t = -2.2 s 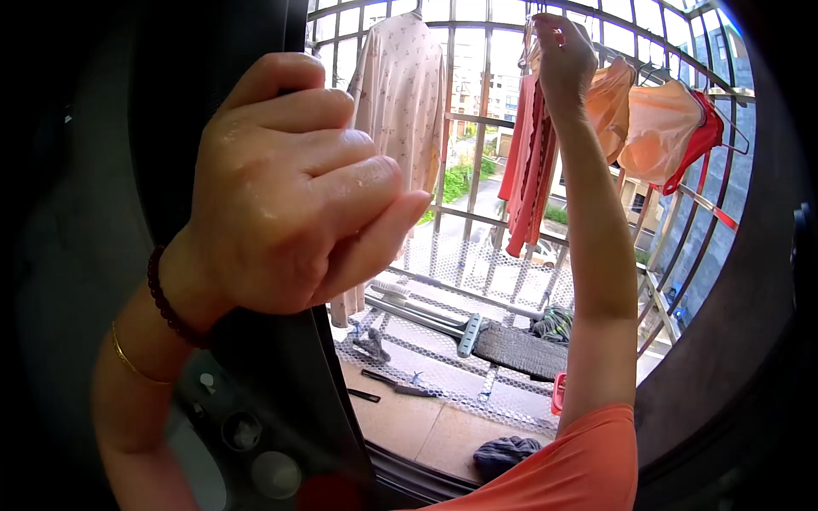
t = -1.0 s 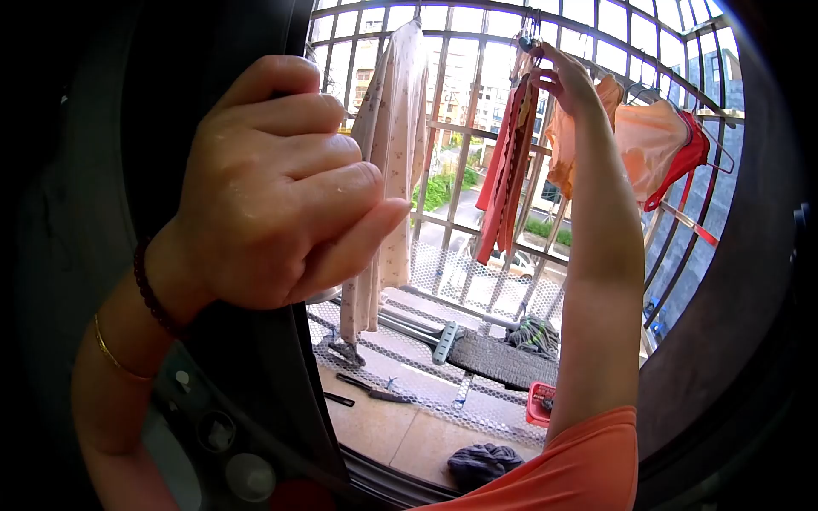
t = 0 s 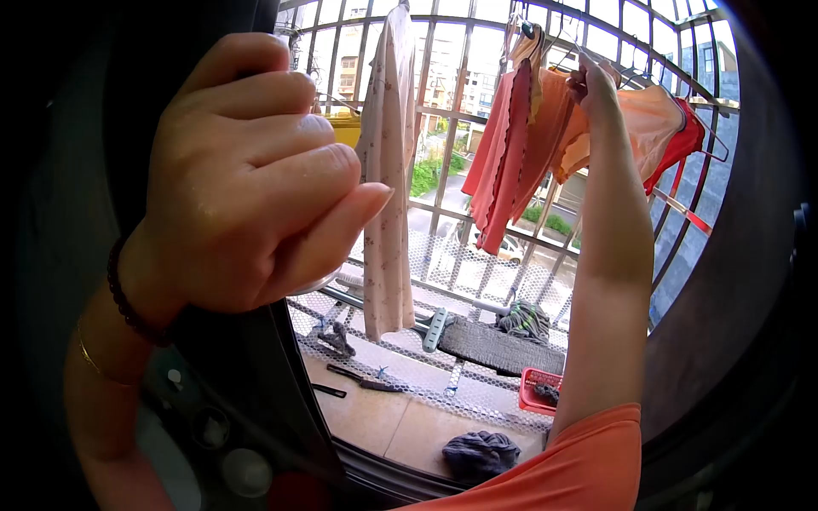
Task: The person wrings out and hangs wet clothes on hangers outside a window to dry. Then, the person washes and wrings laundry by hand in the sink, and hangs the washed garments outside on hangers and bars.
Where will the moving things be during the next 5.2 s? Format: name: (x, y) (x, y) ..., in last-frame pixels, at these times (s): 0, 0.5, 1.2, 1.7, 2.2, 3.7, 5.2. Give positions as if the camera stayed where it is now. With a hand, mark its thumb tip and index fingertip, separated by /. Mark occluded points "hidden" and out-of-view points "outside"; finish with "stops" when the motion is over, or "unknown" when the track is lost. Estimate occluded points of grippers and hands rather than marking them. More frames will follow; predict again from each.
peach towel: (544, 134) (574, 147) (508, 322) (547, 261) (541, 279) (533, 245) (506, 212)
thin wire hanger: (565, 49) (567, 113) (556, 219) (562, 194) (571, 212) (578, 192) hidden
left hand: (338, 185)/(297, 195) (343, 168)/(296, 191) (326, 163)/(289, 185) (325, 224)/(309, 206) (326, 241)/(311, 178) (326, 219)/(311, 185) (316, 185)/(270, 192)
right hand: (577, 52)/(580, 65) (569, 36)/(558, 39) (595, 261)/(591, 279) (591, 201)/(591, 210) (604, 234)/(601, 243) (591, 187)/(583, 197) (566, 57)/(557, 53)

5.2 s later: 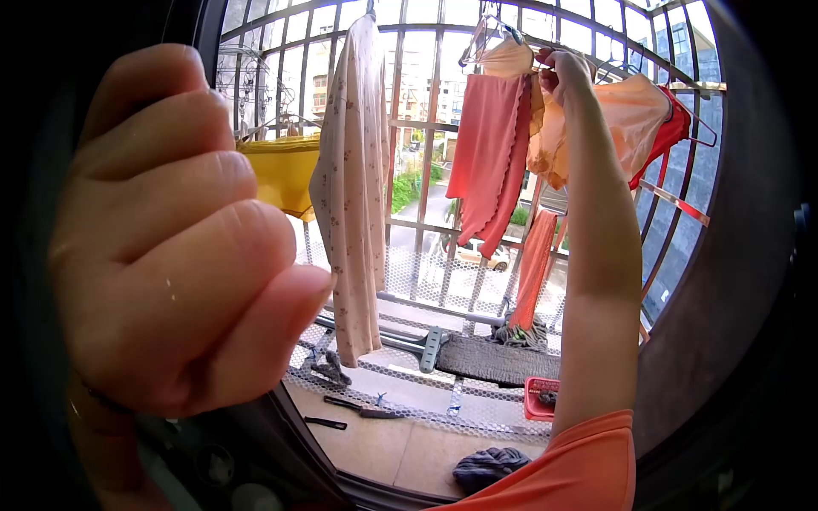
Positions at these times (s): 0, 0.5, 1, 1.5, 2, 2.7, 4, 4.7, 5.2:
pink cloth with scalloped dark edge: (491, 156) (491, 156) (491, 156) (491, 156) (491, 156) (472, 138) (463, 127) (477, 205) (477, 259)
dark wire hanger: hidden hidden hidden hidden hidden hidden (506, 49) (540, 97) (537, 124)
pale yellow underwear on a hanger: (514, 70) (518, 51) (501, 103) (514, 98) (562, 114) stops
left hand: (266, 258)/(212, 266) (283, 259)/(221, 267) (286, 263)/(220, 274) (296, 268)/(228, 271) (301, 265)/(224, 263) (273, 271)/(224, 268) (289, 268)/(221, 267) (237, 266)/(208, 270) (261, 272)/(218, 270)
right hand: (546, 55)/(537, 51) (537, 14)/(536, 27) (514, 39)/(507, 44) (527, 30)/(520, 35) (501, 55)/(493, 54) (486, 55)/(480, 30) (525, 50)/(514, 57) (591, 144)/(582, 160) (580, 203)/(568, 223)

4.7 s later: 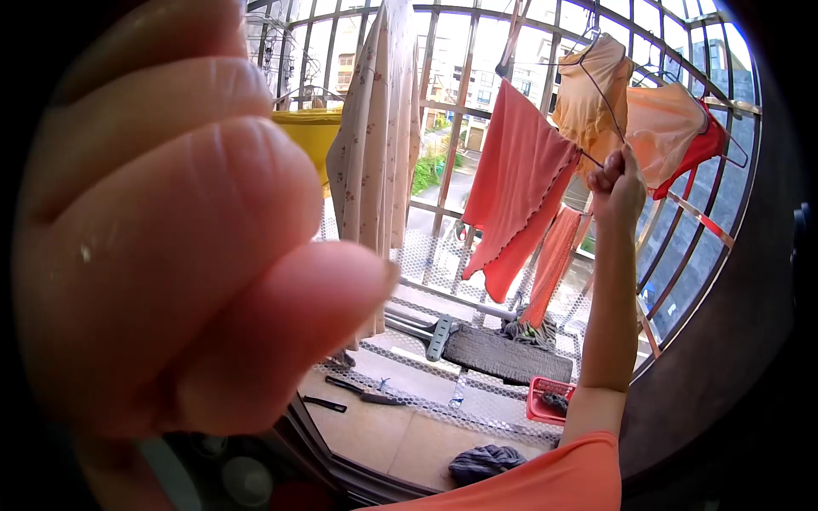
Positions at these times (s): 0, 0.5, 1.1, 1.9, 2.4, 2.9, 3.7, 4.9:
pink cloth with scalloped dark edge: (516, 192) (507, 251) (522, 208) (505, 259) (475, 272) (502, 367) (579, 361) (549, 310)
dark wire hanger: (582, 89) (576, 117) (567, 97) (519, 124) (541, 172) (560, 142) (627, 125) (593, 157)
metal hanger with blue hook: (511, 38) (511, 38) (511, 38) (558, 39) (570, 59) (676, 38) outside outside
left hand: (228, 231)/(194, 236) (262, 242)/(205, 236) (256, 266)/(192, 245) (269, 242)/(204, 231) (226, 231)/(198, 236) (327, 181)/(261, 219) (542, 17)/(557, 1) (476, 14)/(505, 10)
right hand: (629, 145)/(619, 160) (612, 204)/(598, 223) (576, 149)/(574, 153) (518, 176)/(516, 191) (521, 252)/(509, 271) (537, 284)/(514, 304) (605, 284)/(588, 312) (593, 299)/(577, 322)

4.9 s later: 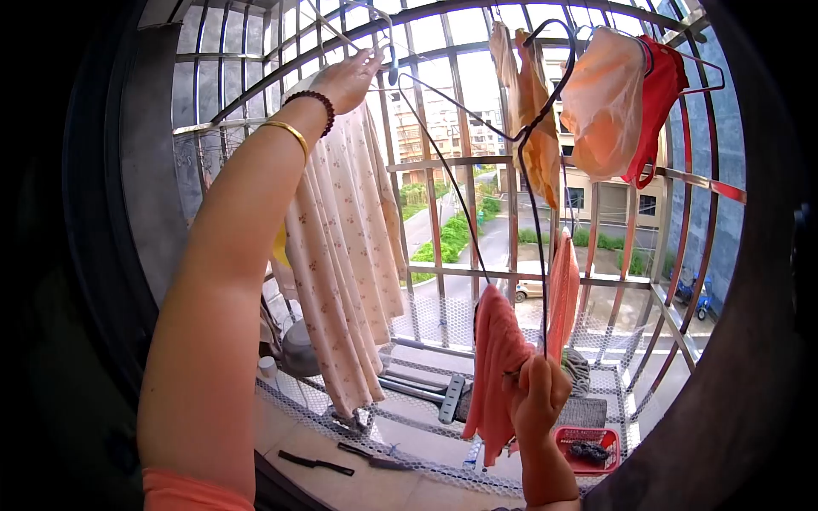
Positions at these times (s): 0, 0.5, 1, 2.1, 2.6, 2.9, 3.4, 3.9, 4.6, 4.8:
pink cloth with scalloped dark edge: (498, 370) hidden hidden (430, 308) (437, 290) (434, 352) outside outside hidden hidden
dark wire hanger: (496, 172) hidden hidden (433, 219) (441, 206) (442, 229) (447, 370) outside outside outside

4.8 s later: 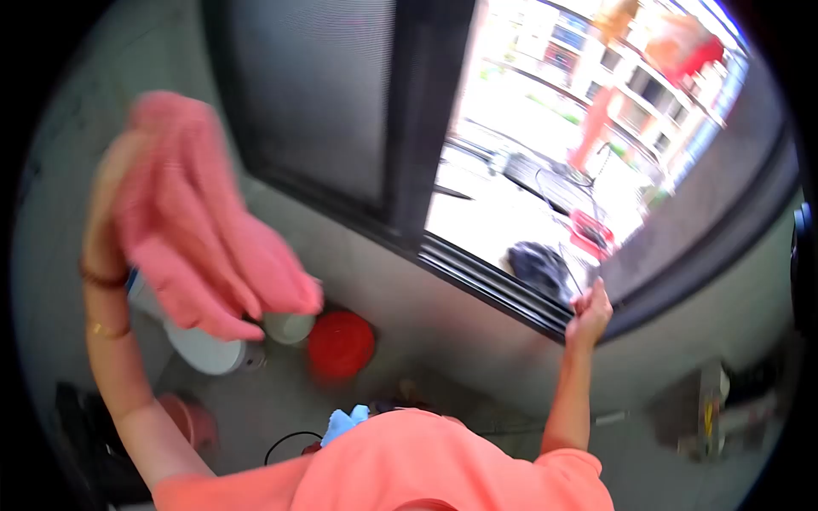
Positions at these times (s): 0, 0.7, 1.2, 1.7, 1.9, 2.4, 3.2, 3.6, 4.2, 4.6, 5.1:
pink cloth with scalloped dark edge: (204, 224) (162, 357) (157, 420) (137, 445) (118, 428) (68, 402) hidden hidden hidden hidden hidden

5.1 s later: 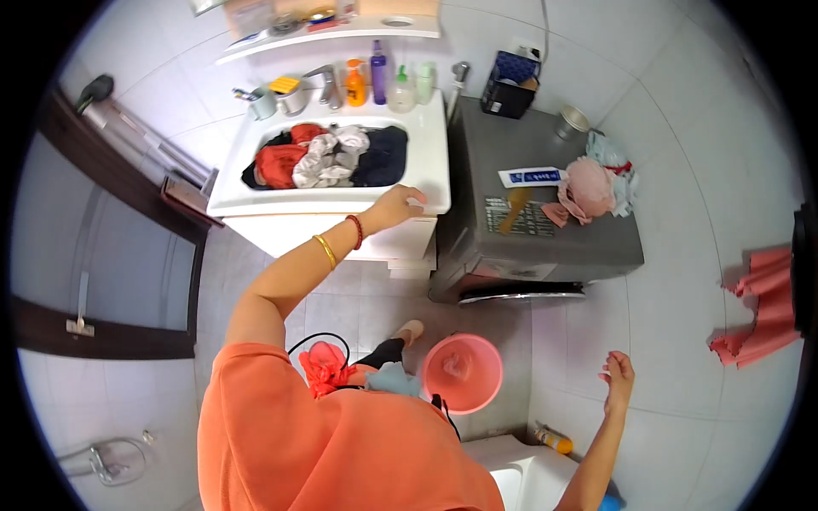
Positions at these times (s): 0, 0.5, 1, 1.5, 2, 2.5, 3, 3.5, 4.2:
cream floral garment: (330, 157) (330, 153) (352, 164) (341, 161) (349, 161) (338, 160) (341, 157) (328, 148) (339, 112)
left hand: (422, 211)/(423, 203) (334, 190)/(335, 163) (342, 174)/(344, 169) (354, 137)/(351, 137) (343, 149)/(349, 135) (358, 121)/(355, 124) (315, 127)/(316, 129) (293, 104)/(299, 108) (289, 89)/(295, 88)
right hand: (613, 358)/(612, 354) (447, 203)/(448, 201) (350, 152)/(360, 159) (352, 149)/(350, 156) (357, 136)/(370, 133) (357, 128)/(348, 138) (371, 112)/(375, 114) (357, 129)/(358, 117) (354, 47)/(351, 51)

